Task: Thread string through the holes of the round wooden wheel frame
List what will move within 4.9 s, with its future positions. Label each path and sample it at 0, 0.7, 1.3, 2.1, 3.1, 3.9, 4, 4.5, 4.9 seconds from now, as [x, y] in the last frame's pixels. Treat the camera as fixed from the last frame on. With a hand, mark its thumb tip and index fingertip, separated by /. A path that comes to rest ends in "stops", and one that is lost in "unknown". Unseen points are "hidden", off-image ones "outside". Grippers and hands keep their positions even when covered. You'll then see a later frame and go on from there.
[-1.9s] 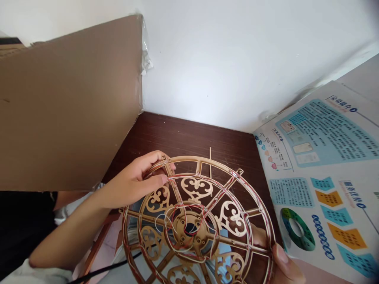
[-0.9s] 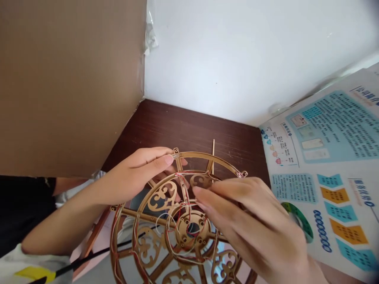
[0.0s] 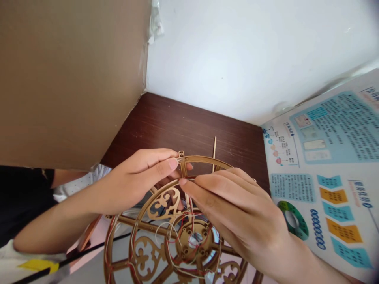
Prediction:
round wooden wheel frame threaded with red and white string: [193, 241] [193, 243] [192, 244] [184, 202] [200, 210] [202, 243] [203, 243] [199, 247] [199, 249]
left hand: [187, 159]/[197, 172] [185, 158]/[193, 177] [184, 160]/[186, 180] [173, 148]/[172, 156] [192, 166]/[183, 163] [191, 191]/[178, 184] [191, 191]/[179, 187] [187, 190]/[178, 191] [185, 193]/[175, 190]
right hand: [203, 196]/[182, 190] [200, 198]/[183, 189] [195, 197]/[182, 191] [245, 182]/[209, 179] [257, 198]/[222, 194] [229, 201]/[229, 192] [230, 201]/[231, 196] [225, 205]/[226, 199] [224, 204]/[229, 198]

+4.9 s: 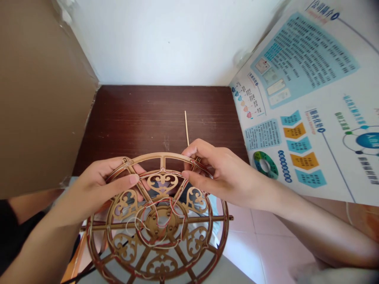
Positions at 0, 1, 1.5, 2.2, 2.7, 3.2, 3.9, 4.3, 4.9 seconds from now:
round wooden wheel frame threaded with red and white string: [161, 222] [155, 203] [156, 202] [158, 206] [151, 183] [149, 172] [149, 173] [149, 171] [150, 168]
left hand: [143, 176]/[141, 177] [131, 164]/[127, 158] [126, 167]/[119, 158] [127, 171]/[120, 159] [123, 161]/[118, 150] [119, 158]/[112, 147] [109, 157]/[107, 146] [111, 156]/[106, 145] [118, 152]/[116, 146]
right hand: [183, 174]/[188, 167] [209, 166]/[197, 163] [201, 189]/[200, 165] [201, 195]/[203, 181] [206, 187]/[200, 169] [195, 193]/[199, 180] [189, 190]/[200, 182] [190, 188]/[199, 178] [189, 182]/[193, 170]

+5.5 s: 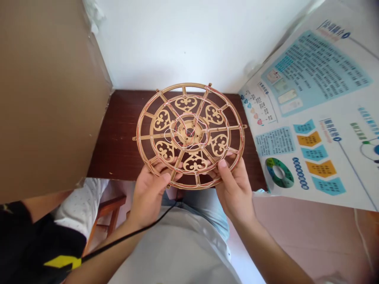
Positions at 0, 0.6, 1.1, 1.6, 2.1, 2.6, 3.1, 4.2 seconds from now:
round wooden wheel frame threaded with red and white string: [189, 132] [191, 137] [195, 138] [196, 140] [193, 142] [185, 142] [180, 140] [178, 138]
left hand: [174, 173]/[166, 161] [181, 173]/[166, 163] [185, 176]/[172, 163] [186, 176]/[173, 161] [183, 175]/[169, 161] [173, 171]/[161, 161] [169, 167]/[158, 158] [162, 162]/[156, 151]
right hand: [220, 159]/[223, 153] [219, 170]/[229, 160] [225, 176]/[236, 160] [224, 177]/[234, 162] [223, 175]/[228, 165] [214, 171]/[216, 161] [208, 168]/[210, 158] [196, 174]/[191, 169]

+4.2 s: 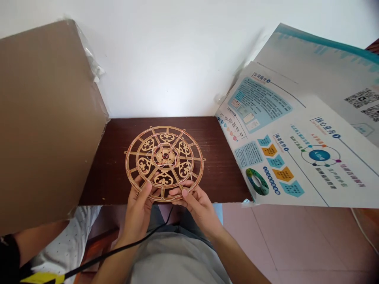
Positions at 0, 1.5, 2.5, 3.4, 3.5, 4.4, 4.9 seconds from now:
round wooden wheel frame threaded with red and white string: [165, 158] [163, 170] [166, 168] [161, 172] [162, 177] [168, 158] [165, 164]
left hand: [152, 181]/[147, 171] [133, 188]/[148, 182] [141, 206]/[153, 192] [125, 185]/[141, 185] [122, 183]/[141, 186] [154, 195]/[159, 186] [153, 210]/[154, 195]
right hand: [183, 189]/[180, 185] [198, 192]/[189, 191] [204, 199]/[195, 192] [212, 175]/[192, 174] [208, 171]/[193, 175] [191, 204]/[192, 184] [209, 183]/[212, 169]

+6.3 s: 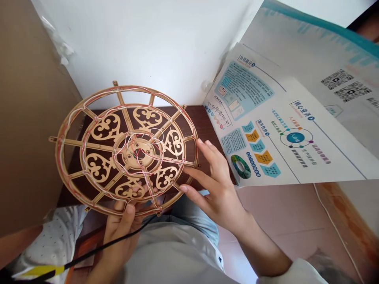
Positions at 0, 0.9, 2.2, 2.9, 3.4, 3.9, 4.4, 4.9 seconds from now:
round wooden wheel frame threaded with red and white string: [139, 154] [136, 153] [166, 165] [150, 156] [151, 159] [153, 160] [155, 163] [135, 156]
left hand: [134, 200]/[133, 184] [130, 200]/[132, 186] [149, 205]/[145, 199] [138, 199]/[138, 191] [138, 200]/[139, 190] [140, 203]/[141, 192] [138, 203]/[139, 193] [126, 200]/[128, 186]
right hand: [183, 186]/[183, 173] [222, 170]/[221, 195] unknown

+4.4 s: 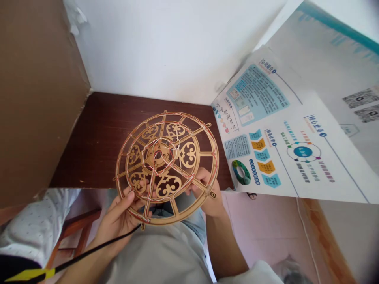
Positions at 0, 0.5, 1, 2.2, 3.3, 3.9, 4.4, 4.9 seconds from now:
round wooden wheel frame threaded with red and white string: [159, 156] [139, 147] [148, 150] [146, 148] [131, 144] [124, 141] [125, 141] [130, 144]
left hand: [136, 194]/[138, 184] [125, 190]/[128, 176] [132, 191]/[134, 174] [132, 189]/[135, 175] [119, 188]/[121, 174] [114, 182]/[113, 169] [111, 186]/[116, 175] [117, 190]/[121, 180]
right hand: [192, 184]/[192, 190] [205, 169]/[203, 173] [180, 184]/[175, 189] [192, 172]/[186, 184] [196, 181]/[184, 169] [271, 181]/[277, 200] [205, 174]/[200, 173] [165, 167]/[156, 163]

